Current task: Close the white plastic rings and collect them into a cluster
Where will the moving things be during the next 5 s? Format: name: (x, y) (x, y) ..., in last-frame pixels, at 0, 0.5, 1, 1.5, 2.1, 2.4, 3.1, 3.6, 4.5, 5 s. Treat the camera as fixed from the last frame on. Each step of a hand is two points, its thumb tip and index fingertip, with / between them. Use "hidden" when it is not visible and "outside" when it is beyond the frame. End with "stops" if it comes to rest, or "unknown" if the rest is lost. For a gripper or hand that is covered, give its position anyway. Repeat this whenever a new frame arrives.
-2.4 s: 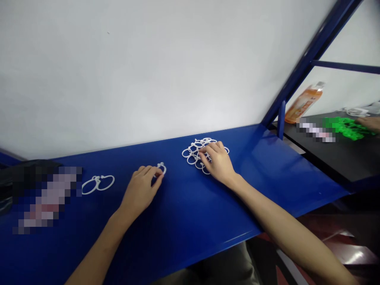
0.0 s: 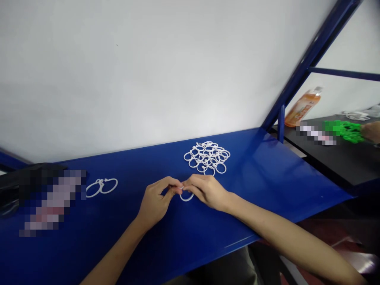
white plastic ring: (109, 186) (136, 182) (159, 179) (165, 184) (179, 183) (186, 186) (190, 182) hidden hidden hidden
white plastic ring: (93, 189) (93, 189) (93, 189) (93, 189) (93, 189) (93, 189) (93, 189) (93, 189) (141, 174) (175, 195)
left hand: (180, 184)/(181, 188) (131, 174)/(121, 173) (166, 179)/(169, 176) (162, 179)/(161, 182) (179, 181)/(180, 180) (180, 183)/(181, 182) (179, 181)/(181, 178) (132, 170)/(121, 170) (143, 175)/(144, 171) (173, 189)/(176, 187)
right hand: (186, 188)/(181, 190) (213, 147)/(212, 143) (211, 149)/(209, 148) (196, 165)/(194, 165) (181, 190)/(182, 187) (185, 180)/(183, 176) (190, 175)/(186, 176) (212, 151)/(210, 150) (209, 151)/(208, 151) (184, 189)/(184, 189)

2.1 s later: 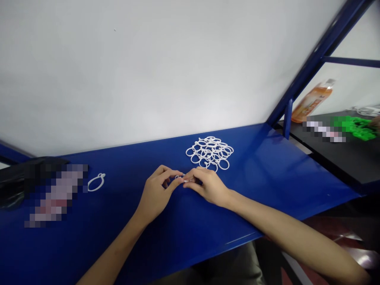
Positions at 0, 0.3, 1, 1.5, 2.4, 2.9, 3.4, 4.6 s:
white plastic ring: (182, 179) (189, 182) (193, 178) hidden hidden hidden hidden hidden
white plastic ring: (96, 184) (96, 184) (96, 184) (96, 184) (143, 170) (178, 191) (183, 186) (188, 190)
left hand: (181, 177)/(182, 176) (182, 179)/(184, 178) (181, 177)/(183, 174) (134, 165)/(122, 165) (145, 170)/(146, 166) (175, 184)/(178, 182) (181, 180)/(173, 184) (179, 183)/(180, 189)
right hand: (184, 186)/(184, 183) (188, 176)/(185, 172) (192, 171)/(188, 172) (214, 146)/(213, 146) (212, 146)/(211, 146) (186, 185)/(186, 185) (189, 180)/(186, 179) (194, 184)/(182, 185)

